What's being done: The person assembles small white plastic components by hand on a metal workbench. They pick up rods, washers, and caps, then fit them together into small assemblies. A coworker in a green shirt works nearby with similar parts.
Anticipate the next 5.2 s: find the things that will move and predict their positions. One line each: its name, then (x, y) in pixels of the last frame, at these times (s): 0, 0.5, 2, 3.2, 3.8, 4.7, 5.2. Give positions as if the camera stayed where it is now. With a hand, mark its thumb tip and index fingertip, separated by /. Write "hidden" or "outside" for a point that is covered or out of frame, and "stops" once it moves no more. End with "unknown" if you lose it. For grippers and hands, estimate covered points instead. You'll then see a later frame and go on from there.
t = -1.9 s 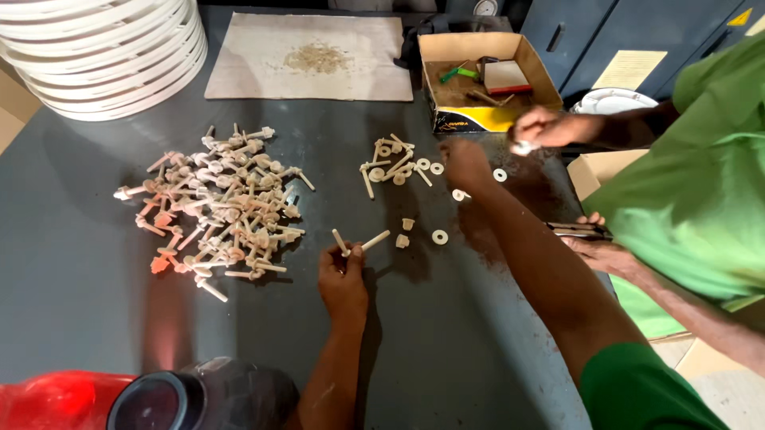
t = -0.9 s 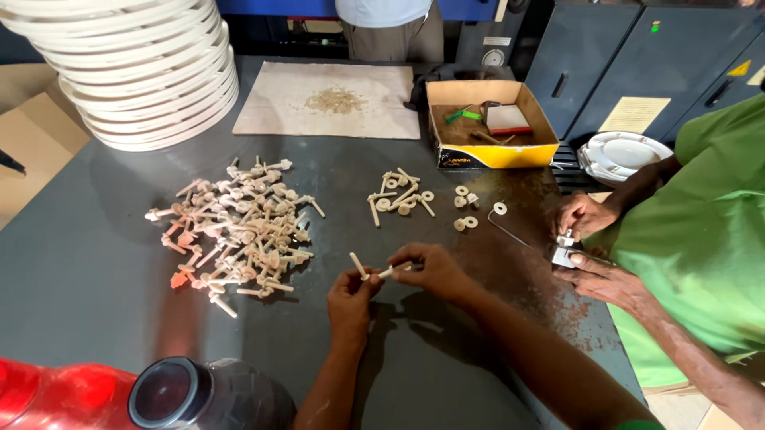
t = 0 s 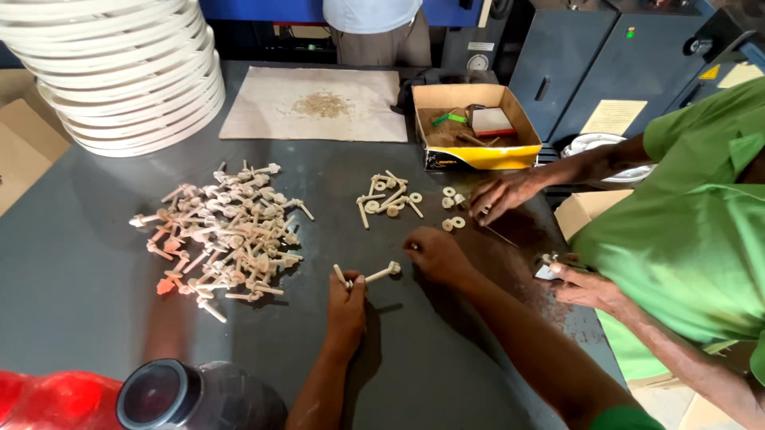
white L-shaped plastic bolt: (357, 282) (377, 290) (391, 297) (388, 295) (380, 284) (305, 284) (305, 284)
white L-shaped plastic bolt: (410, 203) (410, 203) (410, 203) (410, 203) (410, 203) (410, 203) (406, 172)
white plastic cap nut: hidden (417, 282) (424, 294) (415, 289) (408, 276) (318, 259) (318, 259)
left hand: (360, 280)/(356, 278) (382, 288)/(379, 286) (397, 296)/(395, 292) (387, 290)/(385, 296) (376, 280)/(374, 287) (364, 276)/(359, 281) (362, 269)/(358, 267)
right hand: (406, 252)/(407, 246) (415, 287)/(411, 274) (448, 323)/(437, 301) (446, 320)/(448, 299) (459, 343)/(448, 346) (414, 199)/(412, 190) (421, 192)/(422, 182)

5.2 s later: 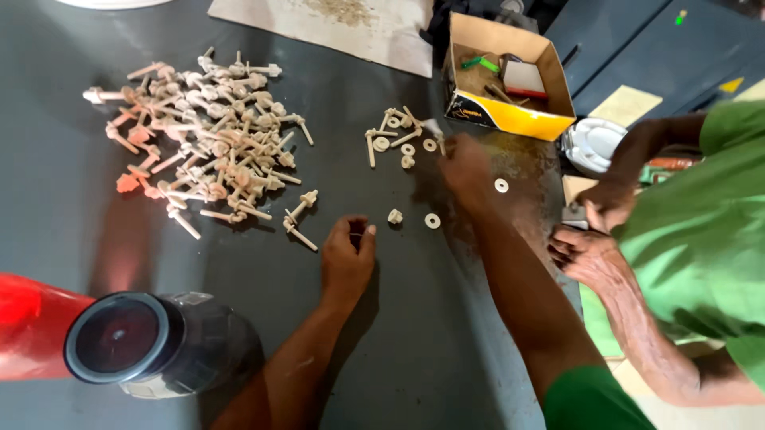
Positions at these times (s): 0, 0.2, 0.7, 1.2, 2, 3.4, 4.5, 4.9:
white L-shaped plastic bolt: (433, 129) (405, 212) (369, 222) (390, 232) (379, 232) (424, 275) (423, 277) (430, 283)
white plastic cap nut: (408, 161) (408, 161) (408, 161) (408, 161) hidden (456, 281) (463, 285) (460, 291)
white plastic washer: (433, 221) (433, 220) (432, 216) (416, 221) hidden (408, 273) (405, 275) (413, 279)
left hand: (370, 228)/(364, 224) (383, 225)/(376, 203) (365, 219)/(369, 217) (381, 230)/(384, 227) (374, 229)/(367, 230) (417, 279)/(418, 269) (420, 279)/(420, 274) (426, 285)/(427, 278)
right hand: (443, 155)/(447, 145) (417, 237)/(413, 223) (435, 215)/(433, 207) (422, 230)/(416, 211) (413, 176)/(411, 171) (457, 292)/(460, 274) (466, 360)/(459, 346) (464, 286)/(452, 290)

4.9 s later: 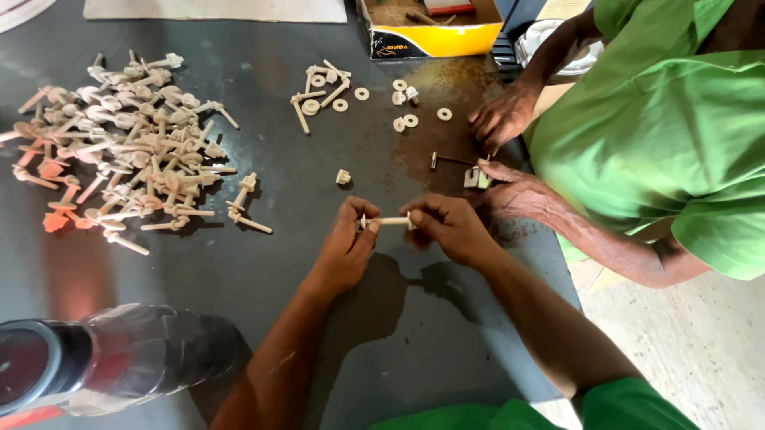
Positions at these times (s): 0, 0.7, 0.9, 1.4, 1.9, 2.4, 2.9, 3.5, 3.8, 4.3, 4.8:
white L-shaped plastic bolt: (382, 221) (381, 222) (384, 223) (384, 223) (393, 238) (389, 229) (382, 223) (381, 224) (388, 225) stops
white plastic cap nut: (412, 220) (414, 223) (416, 221) (416, 222) (424, 244) (421, 230) (412, 222) (411, 224) stops
white plastic washer: (363, 222) (362, 224) (365, 224) (364, 223) (377, 234) (371, 228) (364, 222) (363, 222) (371, 222) stops
left hand: (375, 223)/(375, 217) (375, 224)/(374, 217) (377, 226)/(377, 220) (375, 225)/(377, 217) (388, 237)/(387, 226) (380, 230)/(382, 222) (372, 222)/(375, 216) (373, 222)/(377, 218) (377, 226)/(382, 219) stops
right hand: (418, 215)/(408, 222) (420, 232)/(418, 212) (430, 208)/(415, 218) (421, 246)/(418, 216) (420, 259)/(410, 255) (433, 272)/(423, 258) (443, 238)/(427, 205) (455, 258)/(442, 264) (425, 246)/(417, 220) (426, 227)/(417, 249) (425, 221)/(424, 213)

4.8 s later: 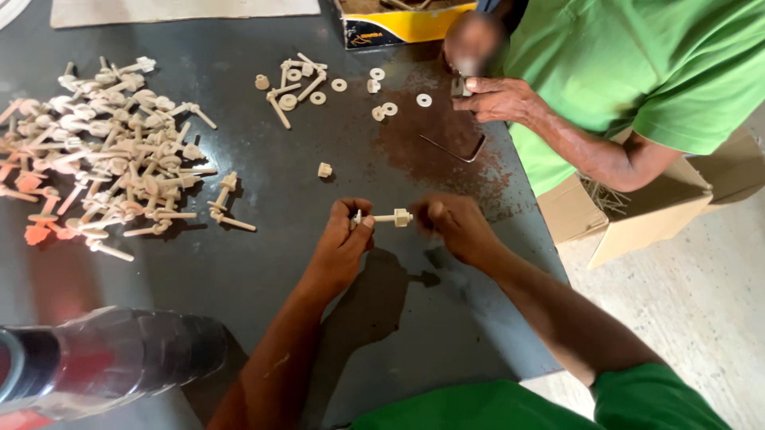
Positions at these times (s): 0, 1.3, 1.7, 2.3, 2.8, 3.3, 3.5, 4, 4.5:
white L-shaped plastic bolt: (375, 219) (389, 221) (360, 207) hidden hidden hidden hidden hidden hidden
white L-shaped plastic bolt: (312, 86) (312, 86) (312, 86) (314, 126) (315, 157) (319, 165) (323, 171) (348, 194) (369, 209)
white plastic cap nut: (324, 171) (324, 171) (324, 171) (324, 171) (324, 171) (324, 171) (340, 207) (427, 169) (401, 184)
white plastic cap nut: (402, 217) (412, 221) (382, 207) hidden hidden hidden hidden hidden hidden
white plastic washer: (359, 217) (375, 223) (348, 209) hidden hidden hidden hidden hidden hidden
left hand: (369, 218)/(370, 210) (381, 224)/(381, 215) (356, 211)/(352, 197) (294, 187)/(284, 184) (293, 184)/(278, 169) (302, 183)/(293, 165) (320, 163)/(295, 162) (349, 182)/(336, 187) (374, 201)/(357, 210)
right hand: (413, 210)/(411, 202) (404, 202)/(399, 216) (372, 193)/(376, 206) (291, 89)/(268, 74) (315, 150)/(298, 144) (341, 170)/(341, 160) (339, 218)/(345, 202) (434, 164)/(417, 169) (407, 179)/(395, 184)

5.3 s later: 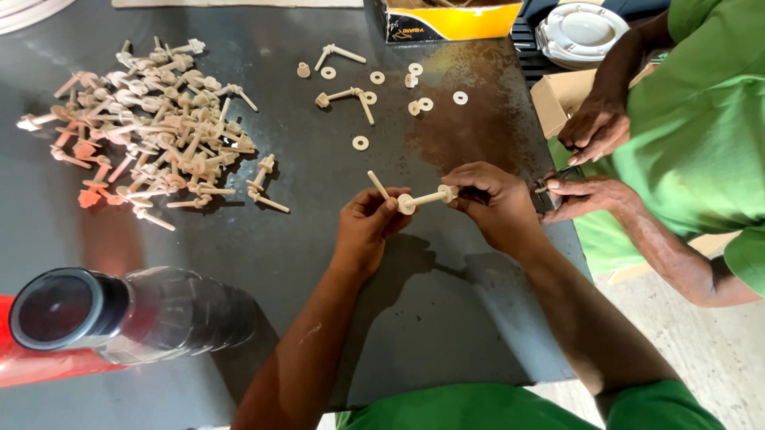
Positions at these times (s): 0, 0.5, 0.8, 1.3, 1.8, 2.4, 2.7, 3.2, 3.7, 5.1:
white L-shaped plastic bolt: (400, 204) (405, 214) (404, 216) (398, 216) (395, 217) (394, 218) (401, 222) (401, 223) (401, 224) (417, 238)
white plastic cap nut: (447, 192) (450, 201) (451, 215) (445, 214) (444, 215) (441, 217) (447, 224) (444, 223) (441, 225) (443, 248)
left hand: (393, 198)/(400, 193) (405, 205)/(400, 201) (400, 210)/(397, 206) (394, 208)/(391, 207) (394, 210)/(387, 205) (392, 209)/(383, 207) (401, 214)/(396, 210) (398, 214)/(396, 211) (398, 216)/(395, 212) (415, 228)/(402, 224)
right hand: (452, 204)/(447, 184) (453, 210)/(449, 188) (490, 183)/(455, 206) (467, 241)/(455, 210) (466, 242)/(449, 223) (457, 285)/(442, 267) (454, 253)/(444, 257) (448, 233)/(447, 204) (457, 225)/(452, 239) (440, 250)/(438, 232)

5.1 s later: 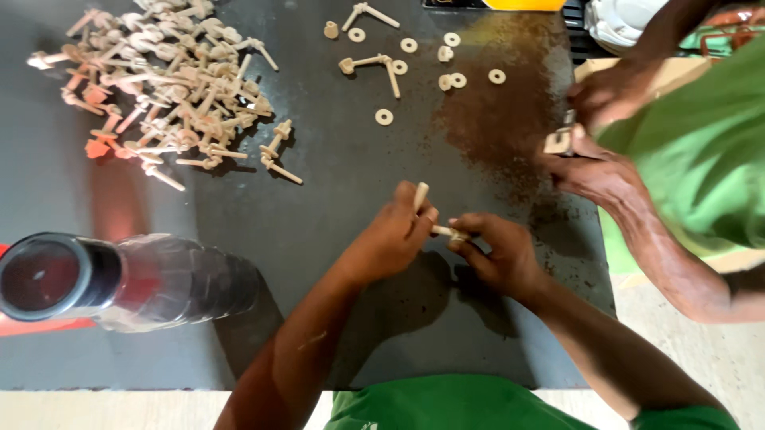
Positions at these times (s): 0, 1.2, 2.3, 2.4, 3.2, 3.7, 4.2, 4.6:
white L-shaped plastic bolt: (430, 223) (379, 191) hidden hidden hidden hidden hidden hidden
white L-shaped plastic bolt: (385, 60) (385, 60) (369, 55) (380, 66) (340, 150) (324, 158) (378, 178) (374, 179)
white plastic cap nut: (458, 238) (413, 197) hidden hidden hidden hidden hidden hidden
white plastic washer: (399, 67) (399, 67) (399, 67) (399, 67) (399, 67) (412, 121) (425, 175) hidden
left hand: (431, 213)/(417, 207) (376, 180)/(366, 173) (334, 151)/(334, 155) (340, 151)/(339, 157) (337, 148)/(339, 138) (324, 148)/(322, 139) (377, 174)/(376, 166) (378, 174)/(379, 177)
right hand: (454, 239)/(454, 219) (406, 189)/(402, 187) (388, 72)/(381, 60) (400, 81)/(394, 71) (374, 143)/(370, 134) (383, 252)/(368, 237) (434, 178)/(428, 166) (392, 193)/(392, 176)

